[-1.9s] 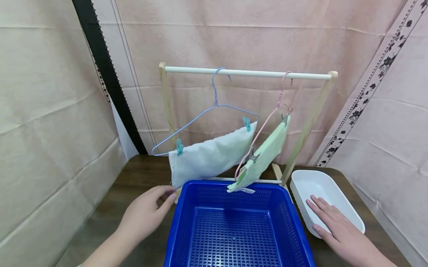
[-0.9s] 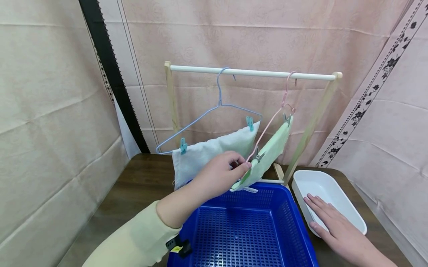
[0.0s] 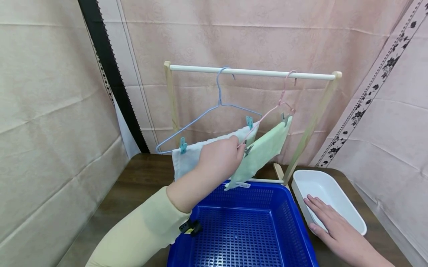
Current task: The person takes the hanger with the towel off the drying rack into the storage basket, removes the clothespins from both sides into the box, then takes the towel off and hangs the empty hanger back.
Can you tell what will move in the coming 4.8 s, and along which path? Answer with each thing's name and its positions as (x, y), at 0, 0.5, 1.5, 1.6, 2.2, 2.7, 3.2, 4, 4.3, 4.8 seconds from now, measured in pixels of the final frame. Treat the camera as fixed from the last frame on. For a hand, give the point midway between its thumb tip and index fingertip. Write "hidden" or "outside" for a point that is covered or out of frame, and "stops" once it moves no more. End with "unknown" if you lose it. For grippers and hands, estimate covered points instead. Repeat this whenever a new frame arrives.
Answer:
pink wire hanger: (279, 105) (278, 105) (273, 97) (271, 99) (263, 114) (251, 125) (245, 142) (235, 128) (237, 135) (241, 142)
light green towel: (262, 152) (261, 151) (255, 149) (253, 151) (247, 164) (237, 173) (234, 186) (231, 183) (229, 188) (232, 192)
gray clothespin: (285, 119) (285, 119) (289, 115) (288, 117) (285, 134) (281, 144) (281, 163) (280, 150) (277, 158) (279, 166)
gray clothespin: (247, 150) (244, 145) (229, 140) (226, 141) (212, 154) (195, 165) (188, 178) (174, 170) (178, 174) (184, 177)
left hand: (237, 150) (235, 150) (216, 143) (212, 144) (192, 158) (176, 168) (168, 178) (151, 172) (155, 175) (163, 177)
right hand: (306, 213) (308, 214) (309, 214) (309, 214) (308, 213) (309, 212) (310, 211) (310, 205) (310, 204) (308, 196)

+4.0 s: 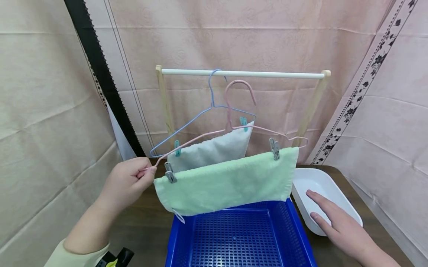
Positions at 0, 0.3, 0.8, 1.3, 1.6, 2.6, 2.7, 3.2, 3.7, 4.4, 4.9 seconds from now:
pink wire hanger: (229, 129) (232, 136) (236, 143) (241, 149) (243, 152) (248, 157) (249, 158) (249, 158) (247, 156) stops
light green towel: (227, 184) (225, 189) (228, 193) (231, 197) (231, 199) stops
gray clothespin: (274, 149) (272, 157) (274, 165) (278, 171) (279, 174) (284, 181) (285, 181) (286, 182) (286, 180) stops
gray clothespin: (170, 173) (174, 177) (180, 180) (186, 184) (188, 186) stops
left hand: (145, 176) (150, 178) (158, 181) (165, 184) (168, 186) (174, 187) stops
right hand: (306, 203) (306, 202) (303, 194) (291, 183) (286, 180) (282, 180) (282, 182) (284, 185) (283, 183) (286, 180) (290, 179)

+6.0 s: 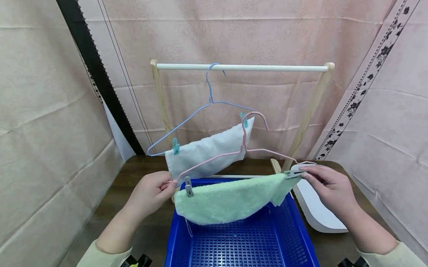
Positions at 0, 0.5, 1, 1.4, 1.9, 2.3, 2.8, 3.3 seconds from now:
gray clothespin: (294, 174) (298, 172) (309, 170) (315, 169) (319, 163) (318, 159) (313, 159) (311, 163)
right hand: (301, 174) (302, 173) (313, 169) (319, 167) (321, 160) (322, 154) (312, 154) (308, 164)

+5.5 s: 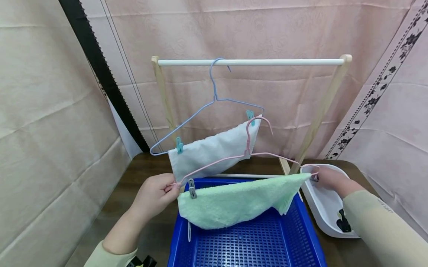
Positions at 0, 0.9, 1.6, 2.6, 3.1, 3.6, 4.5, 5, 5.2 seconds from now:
light green towel: (239, 202) (238, 202) (237, 196) (238, 200) (237, 201) (238, 203) (241, 206) (241, 208) (239, 211)
right hand: (311, 181) (311, 179) (313, 171) (318, 179) (317, 187) (303, 189) (258, 185) (230, 185) (220, 186)

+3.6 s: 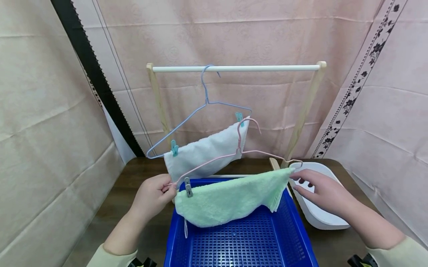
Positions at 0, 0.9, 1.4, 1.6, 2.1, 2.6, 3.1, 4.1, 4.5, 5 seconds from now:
pink wire hanger: (239, 152) (244, 154) (246, 153) (247, 151) (247, 149) stops
light green towel: (231, 198) (234, 201) (234, 203) (232, 206) (232, 209) (231, 210) (228, 210) (223, 210) stops
gray clothespin: (189, 188) (193, 188) (193, 186) (194, 185) (194, 184) (194, 183) (195, 183) (195, 185) stops
right hand: (290, 183) (249, 180) (223, 181) (214, 182) (199, 182) (191, 181) (191, 183) (193, 185) (195, 184) (196, 183)

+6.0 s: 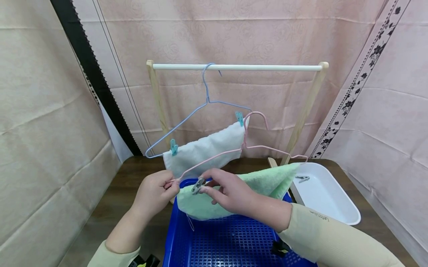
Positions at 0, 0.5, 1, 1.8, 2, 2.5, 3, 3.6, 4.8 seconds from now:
light green towel: (219, 208) (223, 208) (230, 205) (233, 196) (232, 196) (233, 194) (234, 195) hidden hidden
gray clothespin: (199, 186) (204, 186) (222, 185) (255, 185) (264, 184) (291, 179) (311, 175) (311, 173) (305, 176)
right hand: (199, 187) (205, 187) (222, 185) (255, 183) (264, 182) (292, 179) (309, 173) (307, 174) (301, 182)

